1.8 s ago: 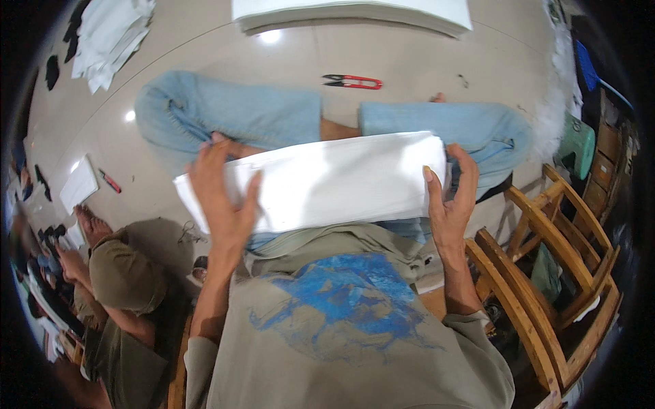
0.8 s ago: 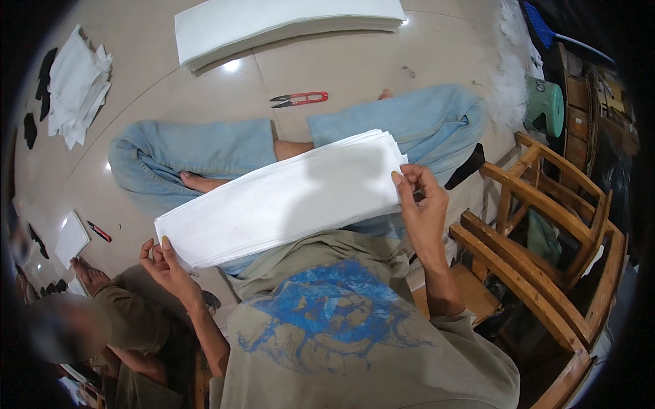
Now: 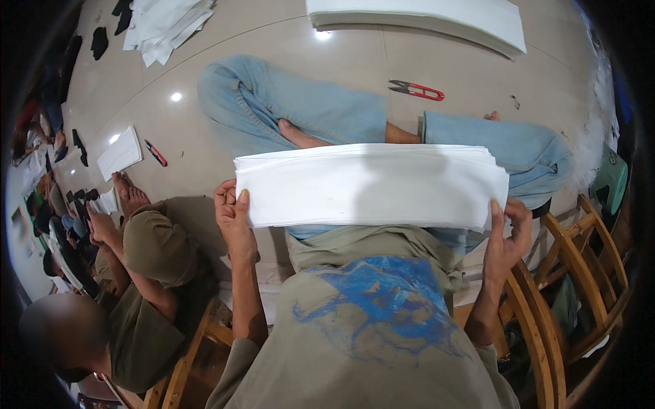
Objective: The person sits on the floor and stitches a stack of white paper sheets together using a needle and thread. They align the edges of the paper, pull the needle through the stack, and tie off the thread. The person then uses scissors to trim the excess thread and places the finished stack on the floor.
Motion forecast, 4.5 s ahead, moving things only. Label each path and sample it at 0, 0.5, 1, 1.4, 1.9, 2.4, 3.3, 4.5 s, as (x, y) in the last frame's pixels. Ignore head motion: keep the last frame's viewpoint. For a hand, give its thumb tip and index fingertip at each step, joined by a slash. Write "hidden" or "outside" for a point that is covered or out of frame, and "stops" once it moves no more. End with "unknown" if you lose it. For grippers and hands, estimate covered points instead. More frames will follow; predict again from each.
bundle of long white sheets: (368, 186) (372, 201) (370, 199) (377, 197) (373, 185) (358, 188) (368, 188) (347, 199)
left hand: (244, 192)/(236, 181) (241, 184)/(229, 175) (249, 186)/(237, 173) (241, 188)/(238, 188) (224, 193)/(223, 198) (238, 190)/(240, 185) (261, 186)/(251, 186) (270, 185)/(268, 181)
right hand: (494, 208)/(503, 208) (501, 239)/(502, 233) (503, 217)/(499, 215) (496, 213)/(494, 213) (481, 186)/(485, 183) (484, 188)/(492, 185) (506, 202)/(505, 207) (278, 162)/(272, 160)

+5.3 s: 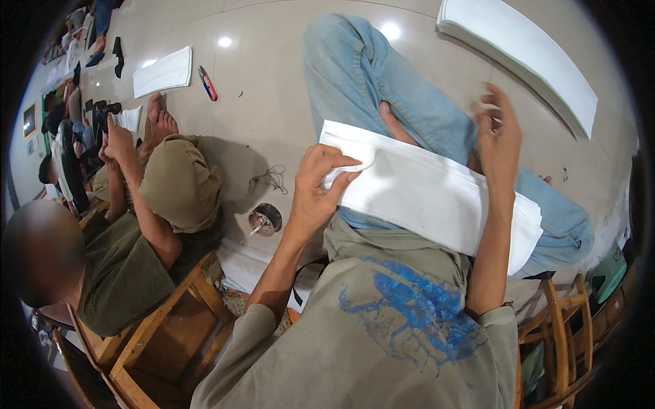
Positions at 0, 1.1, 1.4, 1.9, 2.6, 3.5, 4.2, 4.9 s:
bundle of long white sheets: (430, 202) (428, 205) (437, 219) (436, 210) (430, 200) (431, 199) (430, 221) (523, 105)
left hand: (353, 174)/(352, 163) (328, 167)/(324, 162) (308, 221)/(303, 209) (315, 153)/(315, 153) (301, 142)/(306, 146) (308, 145)/(306, 148) (311, 168)/(298, 153) (411, 5)/(396, 10)
right hand: (478, 109)/(478, 98) (557, 206)/(573, 189) (513, 248)/(528, 228) (520, 244)/(532, 240) (524, 229)/(530, 229) (519, 241)/(529, 240) (534, 272)/(534, 264) (611, 191)/(604, 180)

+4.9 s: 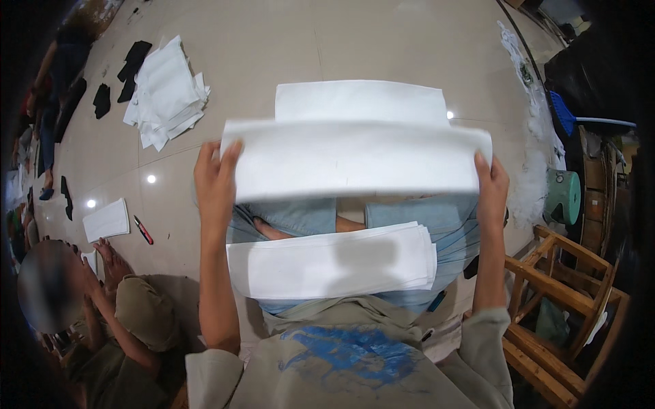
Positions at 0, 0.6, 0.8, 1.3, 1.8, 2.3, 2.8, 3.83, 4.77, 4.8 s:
red thread snips: (362, 186) (362, 186) (362, 186) (362, 186) (362, 186) (373, 187) (383, 188) hidden (387, 183) (386, 182)
bundle of long white sheets: (356, 160) (367, 102) (368, 102) (364, 98) stops
left hand: (236, 146)/(232, 152) (286, 91)/(278, 98) (286, 94)/(275, 95) (300, 174)/(301, 165) (401, 122)/(394, 136) (403, 137)/(402, 147) (458, 165)/(457, 157) (237, 211)/(236, 196) (335, 130)/(334, 140) (338, 125)/(338, 137)
right hand: (479, 155)/(473, 151) (448, 101)/(445, 104) (449, 105)/(451, 106) (424, 140)/(429, 137) (397, 170)/(399, 162) (380, 196)/(380, 188) (394, 190)/(393, 187) (368, 172)/(376, 171) (384, 182)/(397, 181) (383, 186)/(395, 184)

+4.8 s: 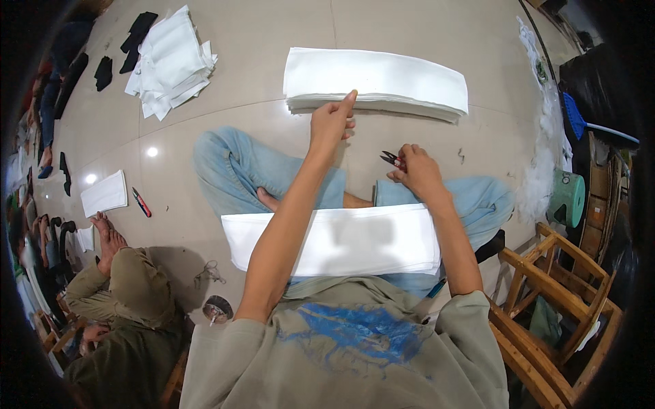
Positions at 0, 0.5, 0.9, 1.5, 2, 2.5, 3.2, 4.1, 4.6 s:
red thread snips: (396, 161) (389, 112) (359, 101) (359, 101) (386, 145) (369, 149) (329, 153) (520, 141) (500, 144)
left hand: (351, 98)/(349, 111) (350, 100)/(357, 107) (346, 101)/(355, 107) (347, 102)/(356, 106) (378, 111)/(384, 125) (462, 191)/(475, 167) (325, 146)/(334, 132) (254, 172)/(268, 163) (255, 168)/(264, 155)
right hand: (392, 164)/(405, 163) (387, 116)/(380, 120) (356, 97)/(364, 112) (353, 94)/(360, 106) (383, 135)/(385, 151) (356, 145)/(361, 160) (331, 123)/(317, 131) (512, 146)/(514, 154) (488, 142)/(489, 154)

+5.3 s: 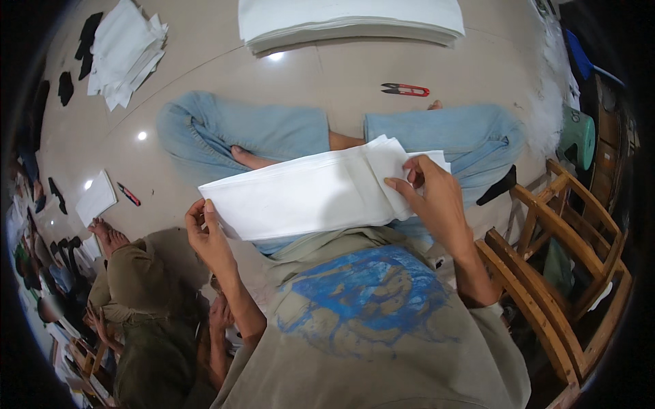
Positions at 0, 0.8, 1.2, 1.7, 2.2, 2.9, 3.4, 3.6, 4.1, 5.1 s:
thin bundle of long white sheets: (307, 194) (318, 197) (315, 194) (335, 188) (343, 203) (334, 202) (341, 198) (290, 192) (359, 191) outside
left hand: (208, 203)/(207, 202) (208, 209)/(207, 211) (207, 210)/(207, 216) (314, 152)/(310, 125) (410, 155)/(409, 153) (402, 143)/(403, 147) (374, 127)/(370, 122) (402, 214)/(402, 181) (243, 234)/(243, 229) outside/(237, 2)
right hand: (398, 178)/(412, 173) (421, 217)/(425, 210) (422, 174)/(430, 173) (431, 180)/(435, 180) (424, 167)/(422, 158) (414, 159)/(407, 153) (422, 168)/(418, 166) (424, 214)/(426, 209) (517, 142)/(508, 139) (455, 0)/(458, 4)

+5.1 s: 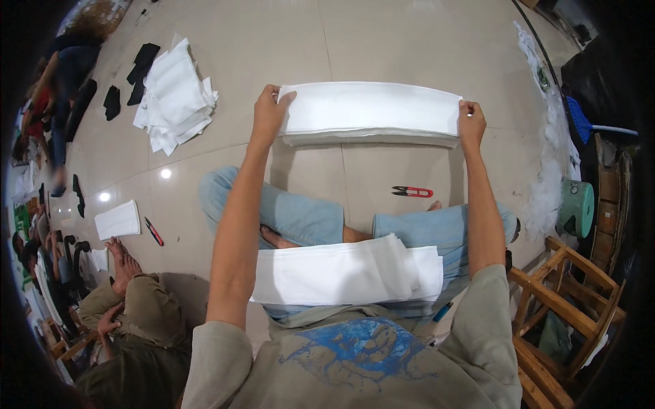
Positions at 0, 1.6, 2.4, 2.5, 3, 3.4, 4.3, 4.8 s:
red thread snips: (412, 191) (412, 191) (412, 191) (412, 191) (412, 191) (412, 191) (406, 180) (414, 241)
stack of long white sheets: (346, 273) (346, 273) (345, 284) (348, 287) (348, 282) (346, 288) (343, 285) (334, 286)
right hand: (463, 102)/(465, 104) (429, 219)/(434, 202) (408, 260)/(421, 245) (416, 267)/(426, 259) (422, 260)/(428, 262) (419, 258)/(429, 270) (413, 191)/(414, 179) (411, 239)/(404, 239)

